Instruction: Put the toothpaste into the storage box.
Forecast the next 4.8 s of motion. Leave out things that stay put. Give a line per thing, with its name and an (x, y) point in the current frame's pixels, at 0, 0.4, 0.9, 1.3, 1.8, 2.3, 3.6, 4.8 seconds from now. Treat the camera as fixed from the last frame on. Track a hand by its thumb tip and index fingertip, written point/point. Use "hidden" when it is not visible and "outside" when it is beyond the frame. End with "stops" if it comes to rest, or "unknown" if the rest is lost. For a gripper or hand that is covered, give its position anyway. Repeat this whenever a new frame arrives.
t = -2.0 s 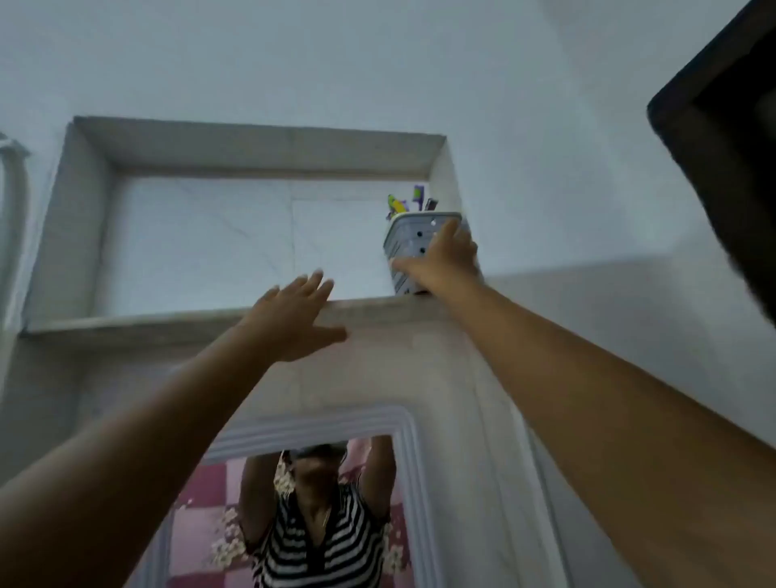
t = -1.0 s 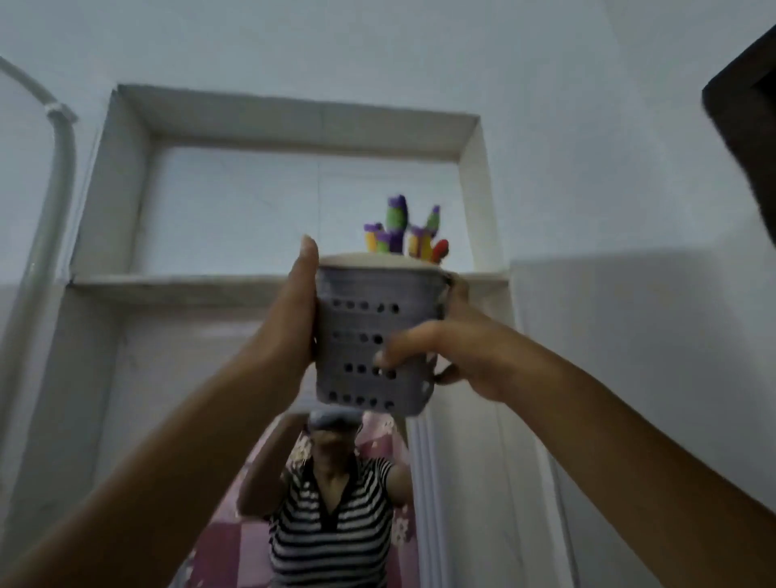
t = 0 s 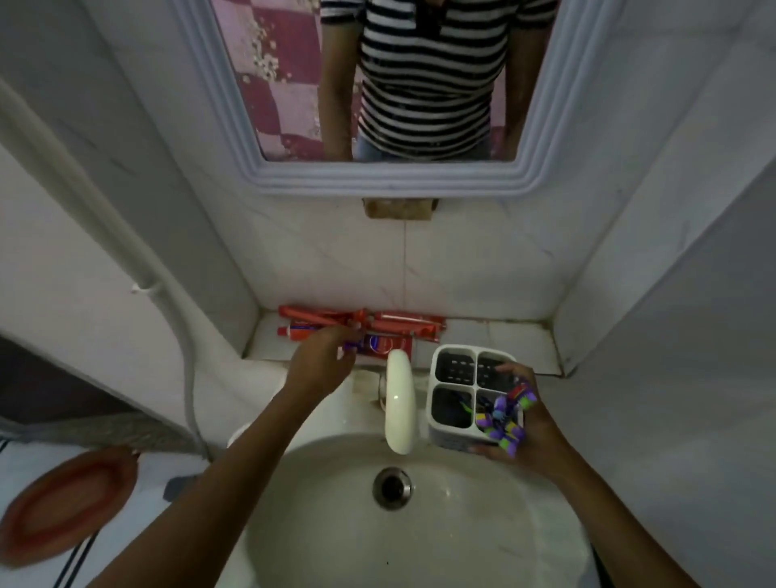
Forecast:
red toothpaste tube with white cap: (378, 346) (386, 347) (421, 277) (462, 339) (451, 364) (450, 360) (455, 361) (447, 362)
red and purple toothpaste tube: (309, 332) (309, 332) (309, 332) (309, 332) (309, 332) (311, 330) (499, 332) (492, 367)
left hand: (353, 352)/(360, 341) (384, 350)/(386, 339) (434, 282)/(434, 264) (473, 349)/(478, 333) (450, 351)/(456, 342) (364, 332)/(349, 323) (490, 293)/(487, 299) (333, 332)/(336, 315)
right hand: (496, 381)/(489, 416) (498, 370)/(459, 381) (498, 372)/(469, 373) (488, 374)/(466, 387) (502, 367)/(480, 381) (494, 369)/(468, 358) (512, 359)/(480, 386) (516, 368)/(490, 394)

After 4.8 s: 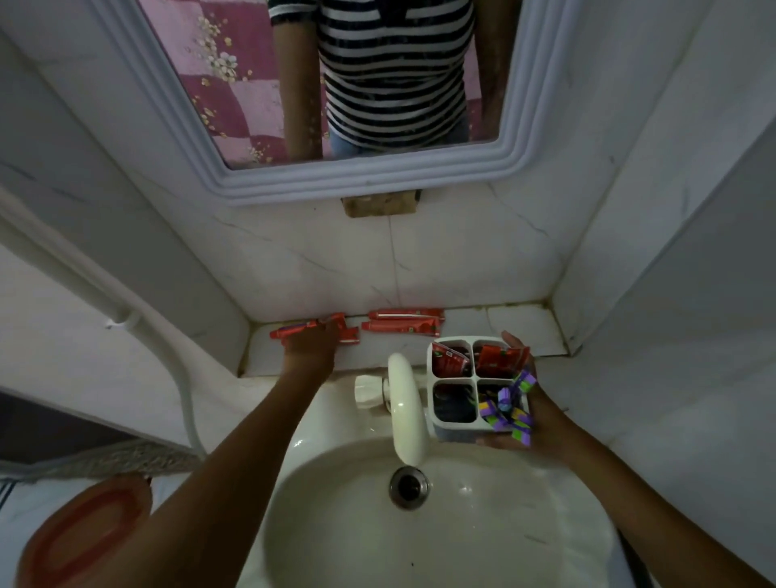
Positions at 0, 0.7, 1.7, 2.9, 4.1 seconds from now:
red and purple toothpaste tube: (497, 359) (503, 366) (498, 364) (499, 363) (501, 378)
slim red toothpaste tube: (325, 336) (430, 299) (515, 354) (518, 351) (525, 375)
slim red toothpaste tube: (301, 327) (301, 327) (318, 339) (454, 352) hidden
slim red toothpaste tube: (400, 326) (400, 326) (400, 326) (408, 322) (461, 371)
left hand: (328, 339)/(329, 321) (434, 288)/(422, 273) (337, 332)/(322, 333) (431, 334)/(418, 318) (466, 385)/(470, 352)

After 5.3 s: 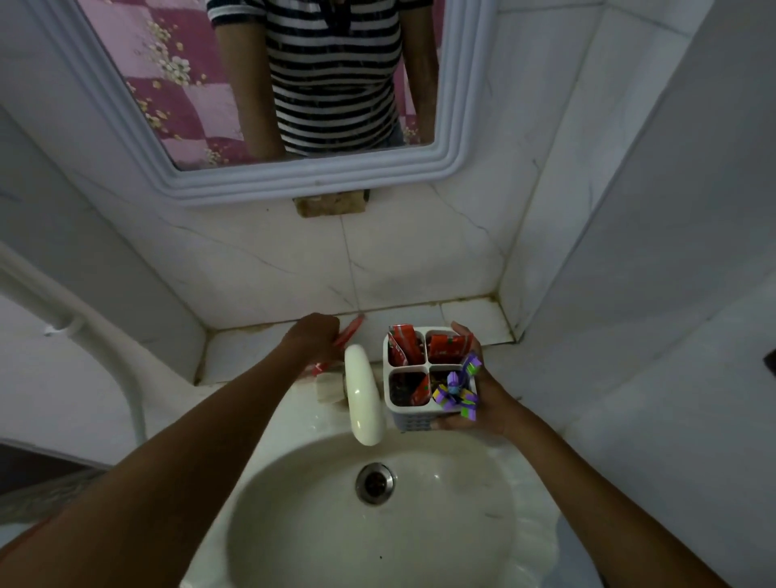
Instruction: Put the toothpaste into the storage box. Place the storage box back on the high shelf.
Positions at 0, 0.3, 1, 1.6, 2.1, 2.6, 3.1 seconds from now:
gray perforated storage box with toothbrushes: (428, 377) (429, 384) (435, 380) outside hidden hidden hidden
red and purple toothpaste tube: (445, 347) (446, 350) (456, 336) hidden hidden hidden hidden
slim red toothpaste tube: (409, 343) (410, 346) (420, 330) outside hidden hidden hidden
slim red toothpaste tube: (339, 341) (343, 290) (407, 375) hidden hidden hidden hidden
left hand: (340, 352)/(332, 344) (359, 301)/(353, 284) (405, 332)/(386, 323) unknown
right hand: (471, 339)/(438, 369) (467, 361)/(433, 374) (452, 355)/(430, 374) outside unknown

